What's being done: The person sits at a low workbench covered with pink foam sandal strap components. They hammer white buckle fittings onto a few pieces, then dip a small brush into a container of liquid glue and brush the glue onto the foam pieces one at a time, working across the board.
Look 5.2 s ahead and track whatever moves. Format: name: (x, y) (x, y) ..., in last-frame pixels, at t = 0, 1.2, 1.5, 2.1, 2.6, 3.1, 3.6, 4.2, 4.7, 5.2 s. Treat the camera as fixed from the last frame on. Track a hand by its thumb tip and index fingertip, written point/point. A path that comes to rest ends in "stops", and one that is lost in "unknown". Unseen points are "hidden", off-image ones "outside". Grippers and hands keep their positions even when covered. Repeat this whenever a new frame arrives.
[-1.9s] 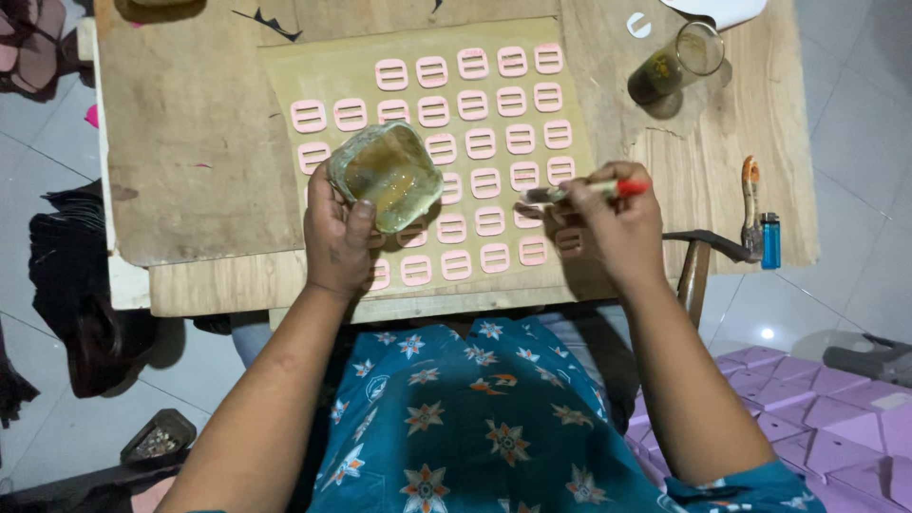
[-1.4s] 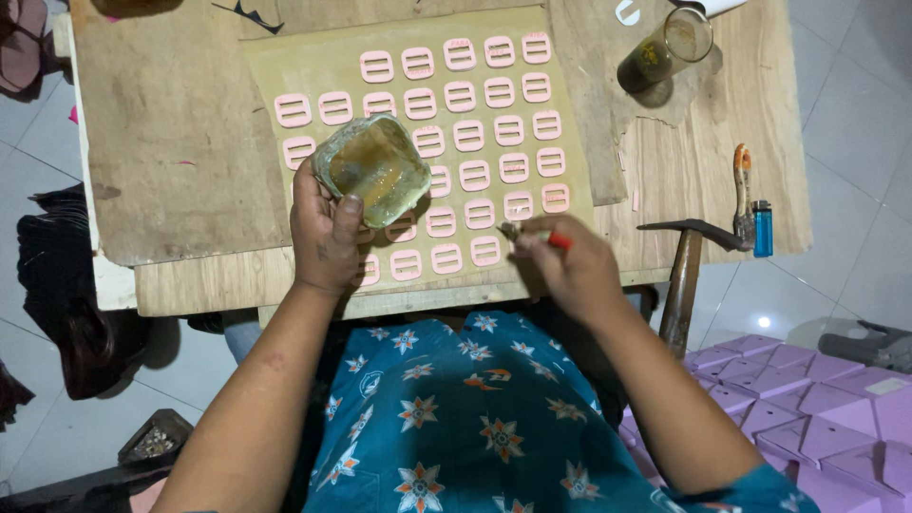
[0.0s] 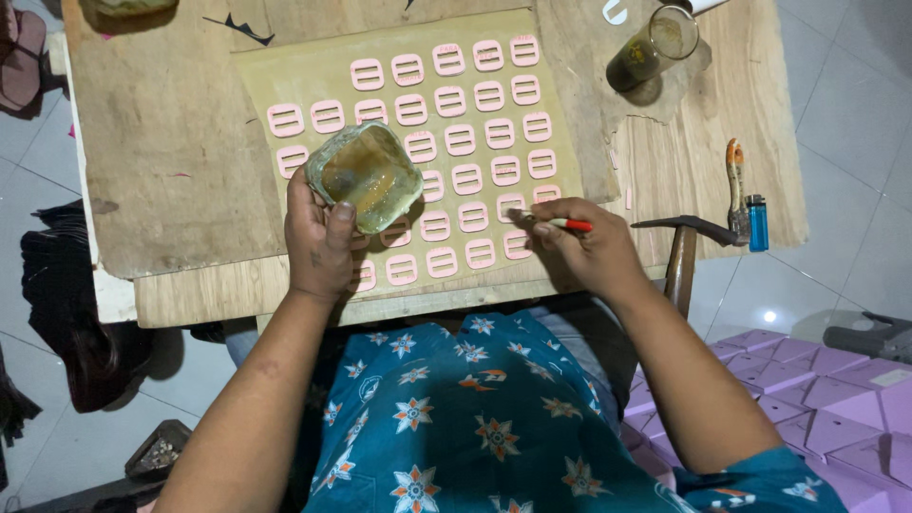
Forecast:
small brush with red-tipped handle: (549, 221) (508, 165) (554, 165) (510, 202) (515, 218) (501, 191) (544, 169) (525, 221) (548, 223) (526, 204)
right hand: (545, 228)/(540, 215) (503, 161)/(498, 160) (533, 170)/(541, 164) (493, 212)/(497, 200) (504, 226)/(503, 214) (487, 208)/(493, 190) (518, 179)/(539, 182) (502, 211)/(526, 229) (528, 218)/(536, 219) (504, 195)/(513, 191)

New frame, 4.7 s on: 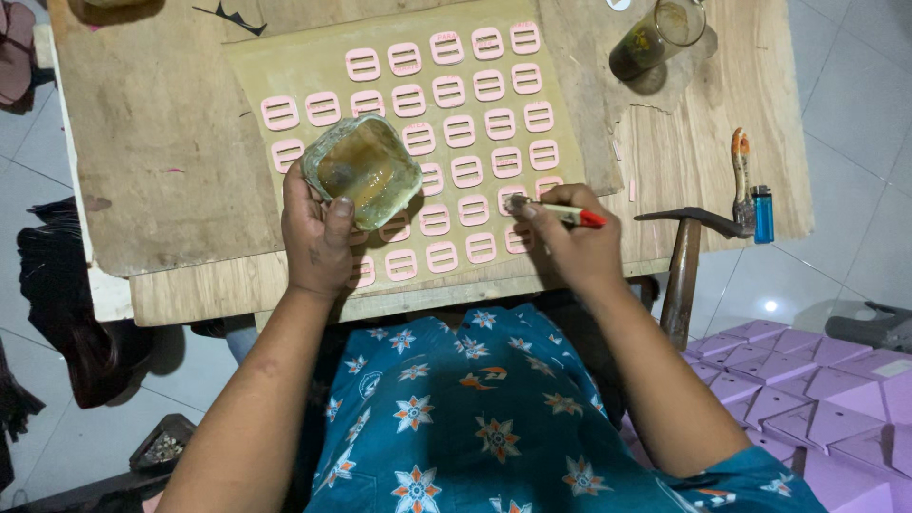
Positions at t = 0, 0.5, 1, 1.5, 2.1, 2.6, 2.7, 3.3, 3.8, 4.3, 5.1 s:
small brush with red-tipped handle: (554, 212) (531, 193) (538, 213) (388, 179) (623, 178) (558, 248) (537, 247) (504, 225) (508, 242) (524, 262) (469, 239)
right hand: (533, 207)/(541, 209) (509, 184)/(518, 180) (521, 205)/(525, 199) (373, 196)/(377, 177) (600, 172)/(591, 177) (536, 254)/(533, 242) (518, 253)/(516, 240) (487, 230)/(489, 228) (490, 245)/(496, 238) (504, 262)/(506, 257) (446, 250)/(470, 250)

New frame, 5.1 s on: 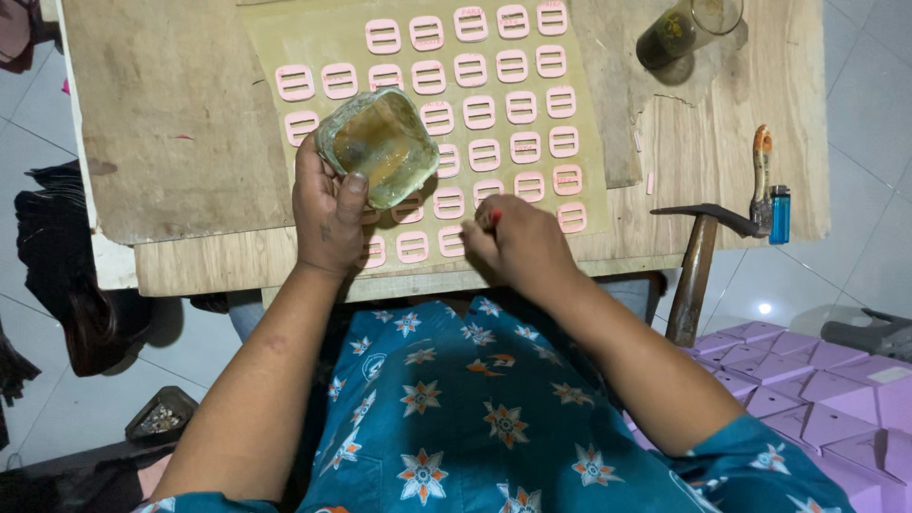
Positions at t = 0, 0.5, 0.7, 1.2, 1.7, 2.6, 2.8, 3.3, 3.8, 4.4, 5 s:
small brush with red-tipped handle: (489, 219) (544, 199) (532, 211) (553, 252) (520, 246) (554, 256) (510, 256) (568, 226) (545, 220) (536, 175) (474, 128)
right hand: (465, 229)/(488, 230) (517, 200)/(529, 217) (516, 216)/(517, 209) (525, 245)/(542, 251) (496, 243)/(501, 255) (530, 247)/(545, 258) (486, 253)/(502, 261) (543, 230)/(546, 221) (521, 216)/(514, 221) (516, 183)/(517, 166) (464, 140)/(463, 120)

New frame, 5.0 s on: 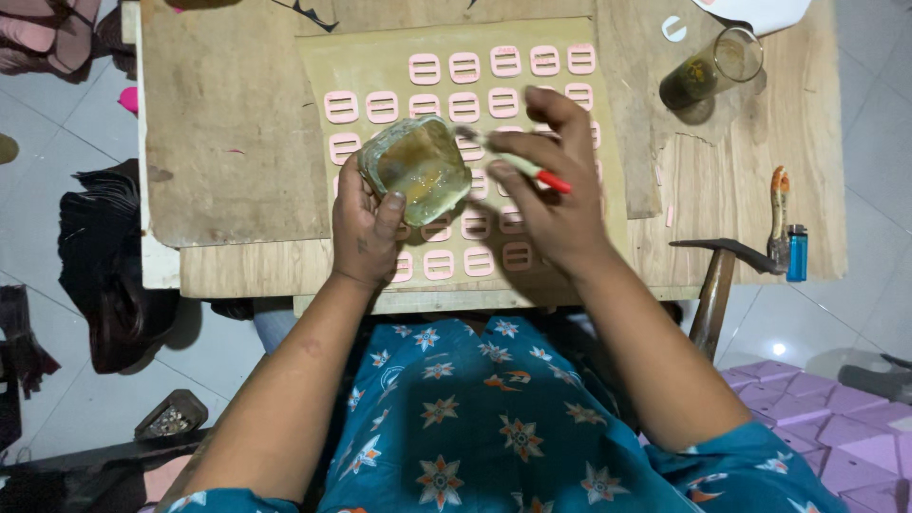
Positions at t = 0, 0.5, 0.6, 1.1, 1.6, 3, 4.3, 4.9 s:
small brush with red-tipped handle: (514, 160) (531, 259) (537, 239) (546, 216) (541, 218) (570, 206) (571, 233) (561, 194)
right hand: (504, 169)/(504, 151) (516, 257)/(515, 244) (519, 246)/(518, 235) (526, 224)/(529, 217) (525, 222)/(523, 213) (543, 214)/(551, 210) (550, 232)/(555, 227) (531, 200)/(535, 207)

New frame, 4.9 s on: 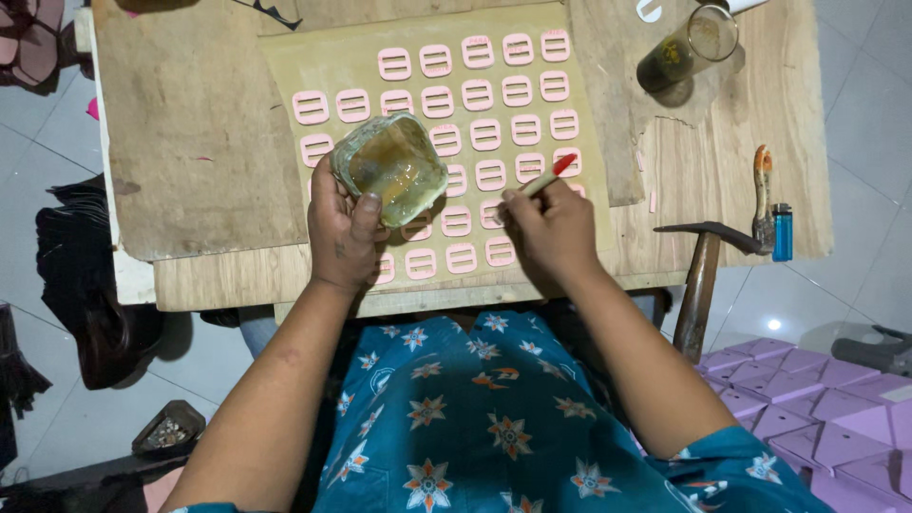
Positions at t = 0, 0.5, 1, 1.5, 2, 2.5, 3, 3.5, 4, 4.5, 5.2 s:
clear square glue container: (389, 168) (389, 170) (387, 167) (384, 167) (364, 157) (278, 168) (292, 187) (297, 187) (300, 185) stops
small brush with red-tipped handle: (537, 185) (523, 209) (528, 164) (418, 177) (606, 219) (603, 237) (466, 271) (470, 200) (494, 186) (437, 191) (459, 258)
left hand: (374, 194)/(354, 145) (374, 193)/(353, 143) (372, 189)/(351, 139) (374, 189)/(353, 139) (324, 175)/(341, 146) (247, 191)/(240, 155) (255, 214)/(262, 171) (260, 209)/(264, 168) (265, 210)/(267, 168) (269, 208)/(271, 168) (272, 205)/(270, 168)
right hand: (507, 193)/(512, 200) (504, 214)/(501, 206) (512, 169)/(506, 153) (402, 188)/(407, 168) (616, 203)/(598, 210) (593, 228)/(586, 221) (458, 275)/(451, 253) (447, 207)/(462, 200) (472, 196)/(489, 191) (420, 203)/(438, 195) (450, 266)/(449, 251)

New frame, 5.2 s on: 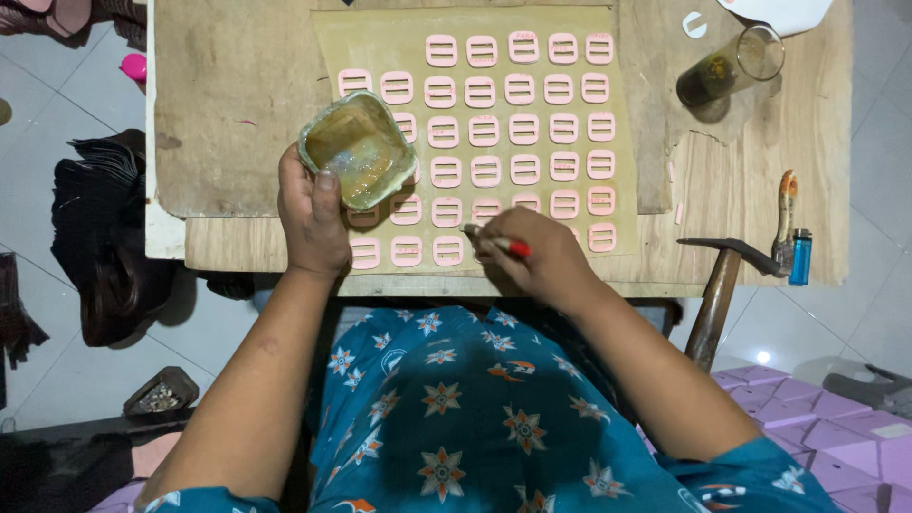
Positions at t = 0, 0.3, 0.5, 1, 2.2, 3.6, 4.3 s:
small brush with red-tipped handle: (496, 241) (527, 246) (540, 227) (532, 209) (557, 216) (532, 180) (402, 136)
right hand: (486, 248)/(487, 233) (519, 256)/(517, 238) (524, 233)/(529, 225) (527, 214)/(526, 202) (543, 218)/(541, 202) (521, 183)/(516, 166) (387, 154)/(393, 143)

